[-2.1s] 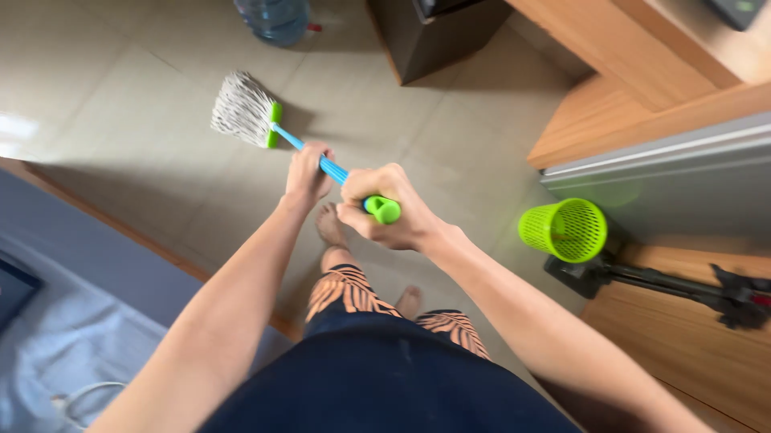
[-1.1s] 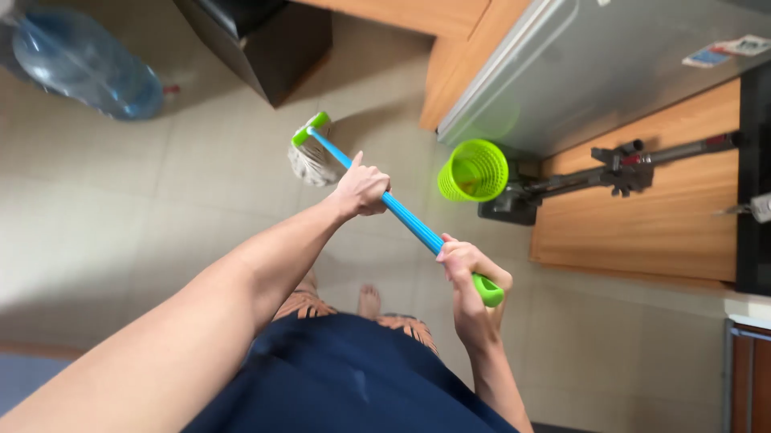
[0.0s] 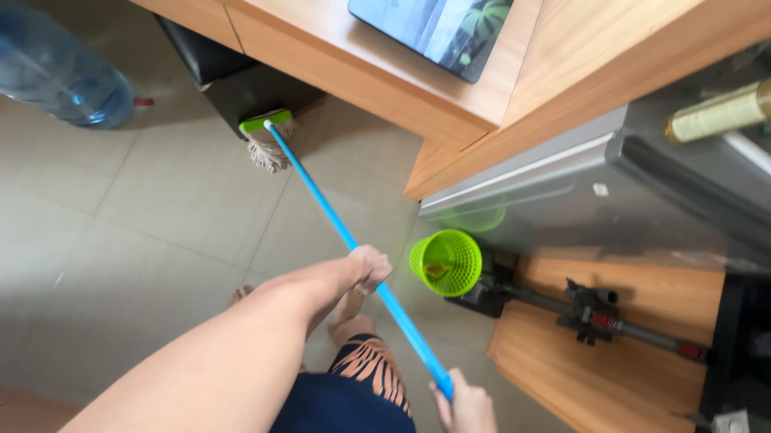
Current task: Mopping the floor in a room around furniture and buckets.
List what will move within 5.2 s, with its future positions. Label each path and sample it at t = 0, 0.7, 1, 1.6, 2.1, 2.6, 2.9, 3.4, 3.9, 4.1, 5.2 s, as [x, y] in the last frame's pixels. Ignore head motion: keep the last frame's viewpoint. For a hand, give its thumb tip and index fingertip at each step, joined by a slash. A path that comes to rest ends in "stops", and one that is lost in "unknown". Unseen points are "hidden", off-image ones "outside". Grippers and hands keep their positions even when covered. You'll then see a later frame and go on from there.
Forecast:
string mop with blue handle: [343, 235] [298, 195] [343, 227] [332, 182] [292, 170] [199, 154] [168, 141] [156, 124] [154, 126] [164, 166] [150, 147]
black cube stool: [235, 75] [198, 62] [206, 76] [221, 103] [193, 89] [156, 75] [135, 67] [98, 53] [83, 33] hidden hidden
left hand: [365, 283]/[367, 285] [316, 242]/[318, 241] [367, 286]/[370, 283] [340, 227]/[345, 225] [305, 221]/[307, 220] [218, 191]/[226, 194] [198, 176]/[203, 178] [185, 159]/[190, 162] [188, 155]/[189, 141] [193, 171]/[201, 177] [183, 152]/[185, 152]
right hand: [436, 388]/[449, 382] [372, 301]/[386, 307] [428, 382]/[436, 385] [375, 317]/[384, 322] [337, 304]/[349, 310] [254, 256]/[267, 256] [237, 235]/[248, 234] [204, 226]/[218, 230] [199, 206]/[213, 204] [203, 261]/[219, 250] [169, 235]/[185, 232]

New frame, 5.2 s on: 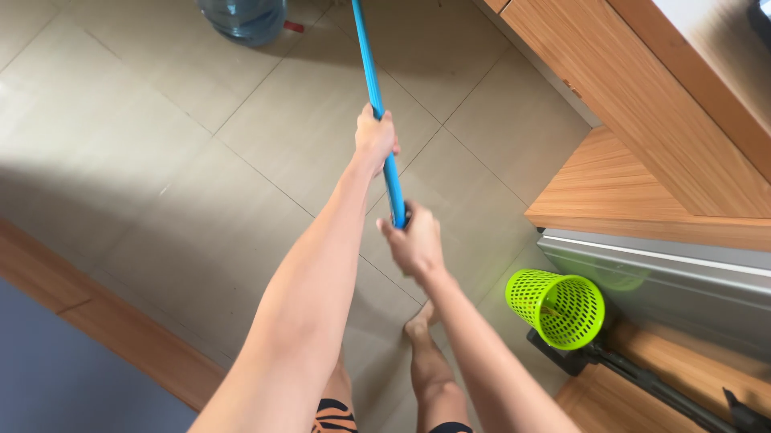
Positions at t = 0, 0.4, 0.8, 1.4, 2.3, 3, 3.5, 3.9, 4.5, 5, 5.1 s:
string mop with blue handle: [375, 96] [330, 16] [326, 42] [403, 170] outside [442, 117] [423, 135] [431, 397] [425, 418] [457, 123] [453, 112]
left hand: [387, 110]/[385, 111] [343, 28]/[344, 34] [345, 56]/[346, 59] [422, 191]/[403, 181] outside [416, 182]/[422, 185] [431, 185]/[427, 148] outside/[443, 420] outside [432, 163]/[449, 150] [434, 150]/[451, 125]
right hand: [380, 219]/[395, 219] [323, 124]/[330, 124] [337, 146]/[352, 144] [404, 294]/[417, 290] outside [435, 301]/[446, 293] [404, 257]/[417, 253] outside outside [427, 240]/[435, 222] [426, 214]/[431, 216]

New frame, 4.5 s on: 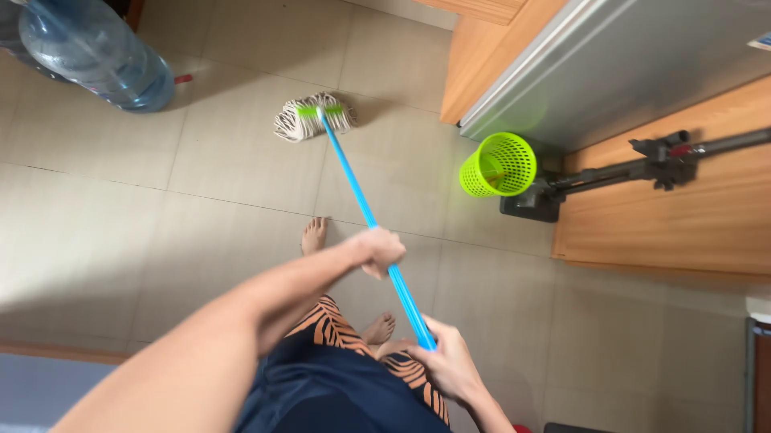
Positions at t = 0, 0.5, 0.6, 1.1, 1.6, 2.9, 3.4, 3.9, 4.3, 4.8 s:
string mop with blue handle: [366, 213] [299, 37] [299, 36] [351, 136] [429, 269] [418, 91] [389, 237] [341, 357] [232, 276] [233, 156]
left hand: [372, 267]/[374, 266] [307, 79]/[312, 64] [309, 75]/[310, 52] [359, 180]/[359, 152] [437, 325]/[436, 321] [405, 135]/[421, 127] [386, 283]/[403, 269] [368, 403]/[362, 399] [279, 335]/[280, 328] [256, 203]/[264, 185]
right hand: [411, 347]/[407, 318] [320, 118]/[319, 105] [315, 107]/[320, 108] [363, 221]/[370, 204] [482, 424]/[484, 383] [396, 161]/[414, 140] [396, 387]/[412, 338] outside outside [248, 243]/[257, 244]

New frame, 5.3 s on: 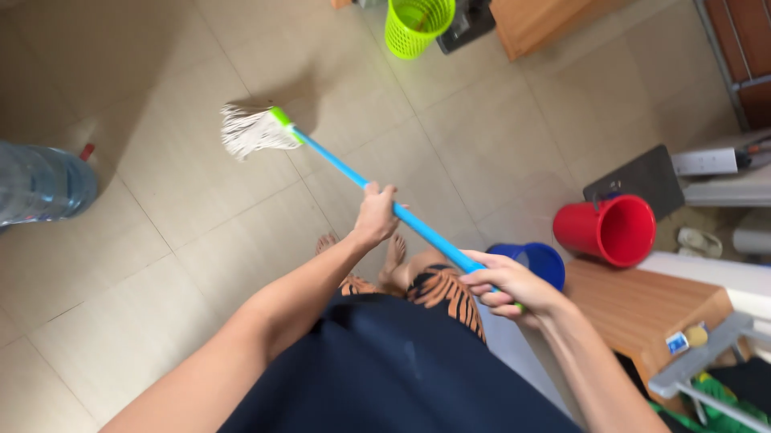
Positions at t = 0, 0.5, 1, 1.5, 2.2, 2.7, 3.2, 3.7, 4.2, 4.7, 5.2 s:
string mop with blue handle: [361, 183] [478, 189] [435, 139] [290, 122] [515, 128] [595, 142] [477, 174] [342, 262] [522, 164] [642, 114] [593, 190]
left hand: [399, 205]/[391, 188] [505, 219]/[497, 220] [461, 161]/[454, 163] [281, 126]/[287, 126] [528, 149]/[519, 142] [627, 153]/[623, 154] [497, 154]/[495, 160] [346, 251]/[339, 256] [501, 151]/[497, 160] [652, 107]/[647, 102] [569, 171]/[564, 170]
right hand: [467, 280]/[450, 256] [619, 265]/[607, 244] [611, 161]/[594, 152] [383, 127]/[380, 131] [672, 161]/[663, 151] outside [726, 121]/[661, 101] [452, 234]/[449, 233] [682, 128]/[673, 118] outside outside/[758, 95]

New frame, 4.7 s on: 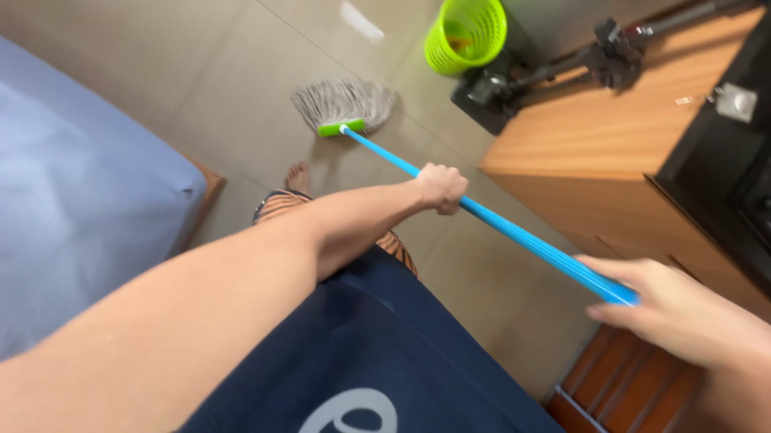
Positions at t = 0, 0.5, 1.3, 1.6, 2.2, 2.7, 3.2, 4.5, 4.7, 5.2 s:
string mop with blue handle: [414, 172] [252, 91] [283, 119] [415, 193] [516, 260] [508, 159] [452, 131] [523, 261] [516, 202] [493, 210]
left hand: [441, 205]/[446, 201] [310, 124]/[311, 123] [312, 125]/[303, 121] [428, 202]/[422, 195] [520, 275]/[512, 272] [474, 175]/[473, 173] [431, 162]/[427, 147] [498, 308]/[497, 310] [466, 234]/[469, 234] [458, 213]/[448, 209]
right hand: [593, 315]/[575, 267] [462, 216]/[434, 163] [394, 181]/[386, 165] [542, 297]/[523, 263] [682, 432]/[656, 371] [608, 347]/[613, 295] [477, 239]/[475, 222] outside [554, 413]/[554, 349] [528, 332]/[526, 306]

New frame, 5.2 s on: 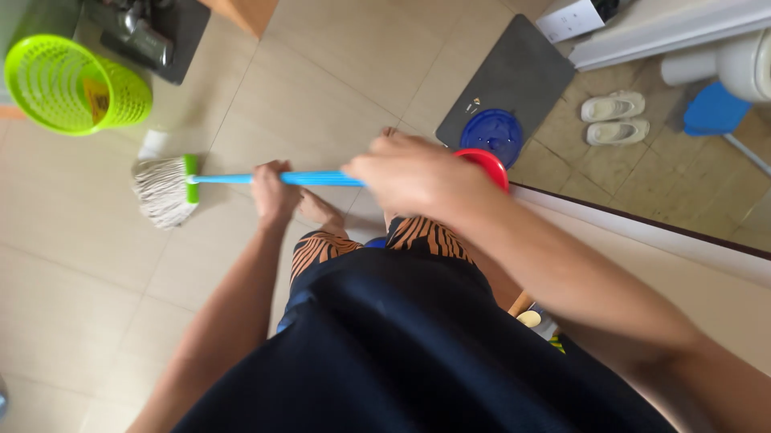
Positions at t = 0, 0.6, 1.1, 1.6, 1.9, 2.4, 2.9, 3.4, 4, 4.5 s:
string mop with blue handle: [253, 179] [534, 85] outside outside outside outside [519, 55] [564, 47] outside outside
left hand: [286, 167]/[284, 176] [538, 120]/[532, 123] [623, 30]/[634, 9] outside outside [531, 14]/[522, 10] [494, 122]/[485, 110] [539, 129]/[523, 123] [549, 4]/outside outside
right hand: [380, 197]/[352, 185] [695, 209]/[677, 166] outside outside outside [604, 0]/outside [532, 126]/[548, 111] [541, 145]/[590, 121] outside outside

